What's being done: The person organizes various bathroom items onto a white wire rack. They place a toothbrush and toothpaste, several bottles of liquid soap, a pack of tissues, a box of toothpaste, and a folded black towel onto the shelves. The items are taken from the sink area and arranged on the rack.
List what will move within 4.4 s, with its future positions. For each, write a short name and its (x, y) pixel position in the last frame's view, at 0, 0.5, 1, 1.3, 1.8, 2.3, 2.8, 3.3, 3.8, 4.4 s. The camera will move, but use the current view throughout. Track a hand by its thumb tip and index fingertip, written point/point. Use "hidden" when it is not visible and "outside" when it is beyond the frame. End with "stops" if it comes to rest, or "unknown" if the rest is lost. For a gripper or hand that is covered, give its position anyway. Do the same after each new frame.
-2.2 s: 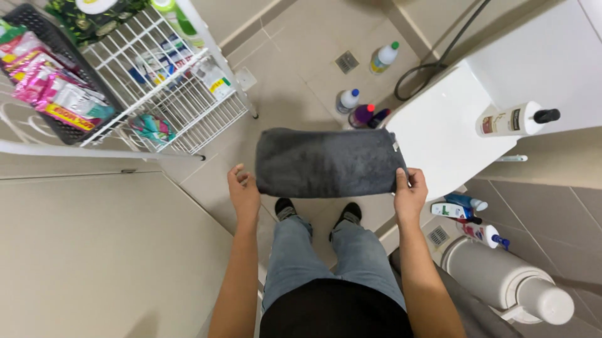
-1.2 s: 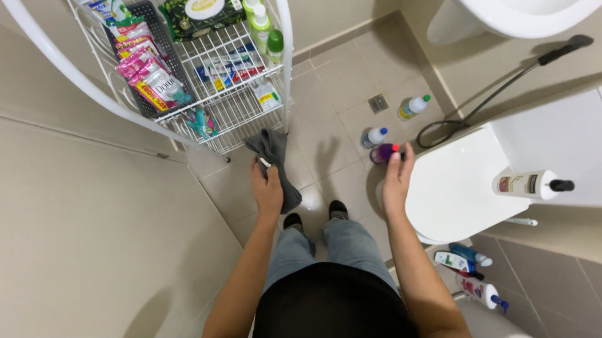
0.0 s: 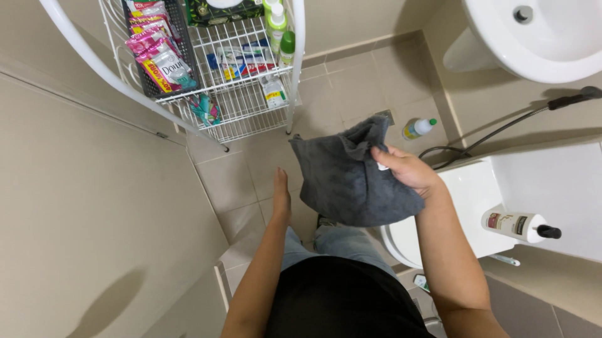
dark gray towel: (353, 178) (343, 169) (324, 158) (322, 145) (361, 156) (411, 198) (472, 217) (460, 219) (451, 225) (451, 222)
left hand: (283, 172)/(277, 169) (285, 178)/(285, 174) (290, 160)/(284, 154) (325, 161)/(316, 146) (350, 183)/(362, 155) (403, 211)/(421, 203) (475, 227)/(490, 226) (421, 225)/(436, 225) (418, 228)/(428, 228) (415, 230)/(426, 229)
right hand: (367, 146)/(359, 149) (397, 119)/(383, 137) (359, 147)/(357, 130) (338, 157)/(336, 141) (361, 168)/(367, 168) (408, 225)/(429, 212) (475, 235)/(482, 236) (448, 248)/(450, 245) (438, 243)/(446, 243) (471, 218)/(475, 216)

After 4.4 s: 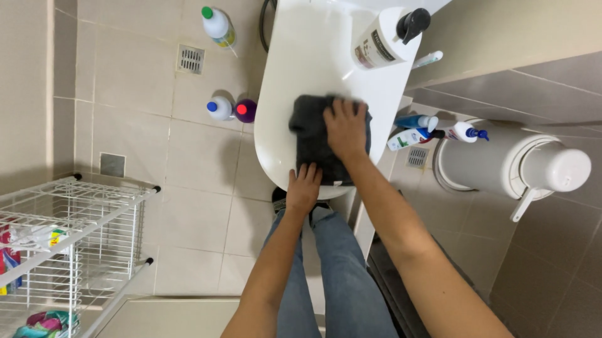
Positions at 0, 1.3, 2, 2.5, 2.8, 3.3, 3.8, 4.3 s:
dark gray towel: (325, 139) (339, 125) (335, 124) (336, 122) (340, 118) (340, 126) (346, 126) (352, 134)
left hand: (312, 184)/(319, 170) (318, 183)/(321, 179) (320, 186)/(329, 179) (320, 165)/(318, 161) (327, 178)/(329, 163) (319, 163)/(319, 156) (319, 171)/(331, 162) (324, 161)/(333, 152)
right hand: (331, 118)/(332, 110) (333, 184)/(336, 171) (338, 163)/(347, 159) (338, 179)/(330, 175) (340, 168)/(333, 158) (362, 159)/(362, 151) (348, 164)/(341, 158) (339, 173)/(339, 157)

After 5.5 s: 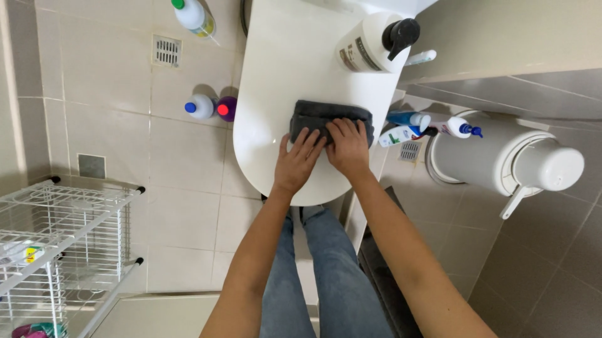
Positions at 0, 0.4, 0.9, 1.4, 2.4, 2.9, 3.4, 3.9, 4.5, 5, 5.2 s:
dark gray towel: (331, 118) (330, 114) (321, 99) (261, 160) (143, 305) (114, 317) (22, 293) (21, 288) (23, 282) (20, 284) (26, 290)
left hand: (312, 146)/(325, 136) (314, 126)/(324, 111) (302, 142)/(287, 127) (251, 191)/(235, 189) outside outside outside outside outside outside outside
right hand: (331, 141)/(328, 124) (333, 132)/(328, 111) (335, 127)/(338, 92) (276, 200)/(271, 163) outside outside outside outside outside outside outside

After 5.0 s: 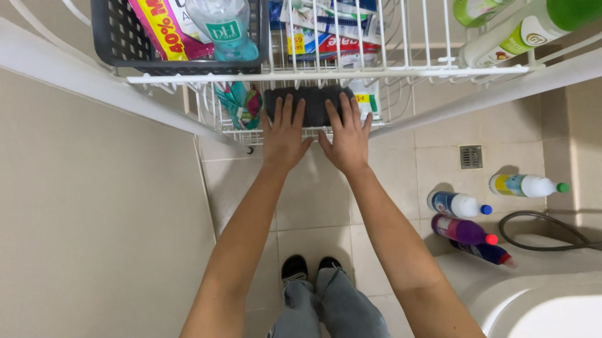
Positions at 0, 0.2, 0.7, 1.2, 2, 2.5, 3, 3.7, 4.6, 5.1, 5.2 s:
white bottle with black pump: outside outside outside outside outside outside (571, 336) (437, 304) (345, 157) (361, 63) (366, 59)
left hand: (309, 139)/(302, 101) (315, 154)/(309, 119) (387, 246)/(379, 220) outside/(514, 312) outside outside outside outside (402, 236)/(348, 128) (414, 58)/outside (411, 49)/outside
right hand: (321, 133)/(328, 102) (322, 144)/(331, 117) (397, 244)/(412, 227) outside/(522, 335) outside outside outside outside unknown

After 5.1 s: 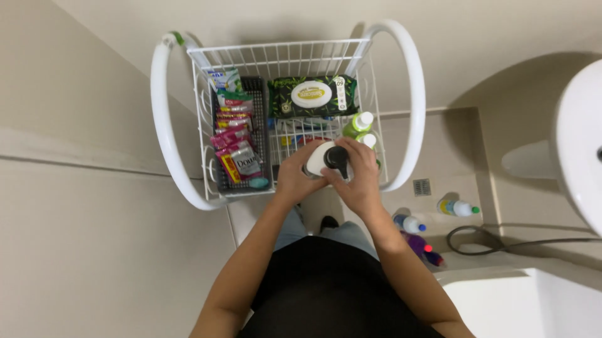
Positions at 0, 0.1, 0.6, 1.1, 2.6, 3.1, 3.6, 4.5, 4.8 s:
white bottle with black pump: (325, 160) (327, 155) (336, 146) (340, 144) (340, 137) stops
dark green wet wipes pack: (312, 96) (312, 96) (316, 107) (322, 118) (309, 159) (307, 157) (312, 155) stops
left hand: (336, 179)/(322, 144) (336, 174)/(324, 140) (294, 135)/(285, 128) (290, 145)/(285, 147) (324, 206)/(322, 211) (325, 162)/(291, 149) (318, 146)/(297, 137) (325, 152)/(307, 140) (322, 153)/(302, 141)
right hand: (319, 175)/(336, 142) (322, 163)/(335, 138) (335, 147)/(350, 129) (338, 146)/(352, 129) (337, 136)/(355, 119) (337, 137)/(353, 121) (340, 140)/(356, 123) (342, 134)/(361, 118) (343, 137)/(361, 121)

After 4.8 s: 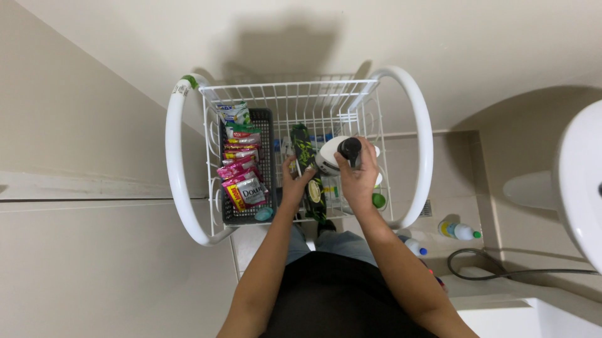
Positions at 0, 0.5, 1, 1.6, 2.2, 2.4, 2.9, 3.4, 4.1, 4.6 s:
white bottle with black pump: (336, 154) (341, 152) (343, 150) (345, 152) (322, 139) (322, 126) (323, 115) (325, 116) (338, 124) (338, 124)
dark green wet wipes pack: (308, 172) (298, 172) (302, 177) (298, 179) (287, 171) stops
light green bottle with white cap: (364, 151) (364, 151) (364, 151) (364, 151) (364, 151) (364, 151) (364, 151) (337, 155) stops
left hand: (316, 169)/(296, 157) (317, 175)/(288, 159) (311, 171)/(311, 158) (307, 178)/(310, 162) (333, 156)/(318, 124) (327, 145)/(314, 113) (327, 132)/(312, 99) (316, 139)/(298, 119) (334, 163)/(325, 149) (330, 168)/(322, 155)
right hand: (335, 153)/(352, 137) (342, 149)/(357, 134) (342, 149)/(357, 134) (344, 152)/(358, 137) (319, 142)/(331, 121) (319, 129)/(332, 108) (329, 144)/(338, 123) (336, 163)/(349, 146) (338, 157)/(346, 141) (356, 194)/(356, 181)

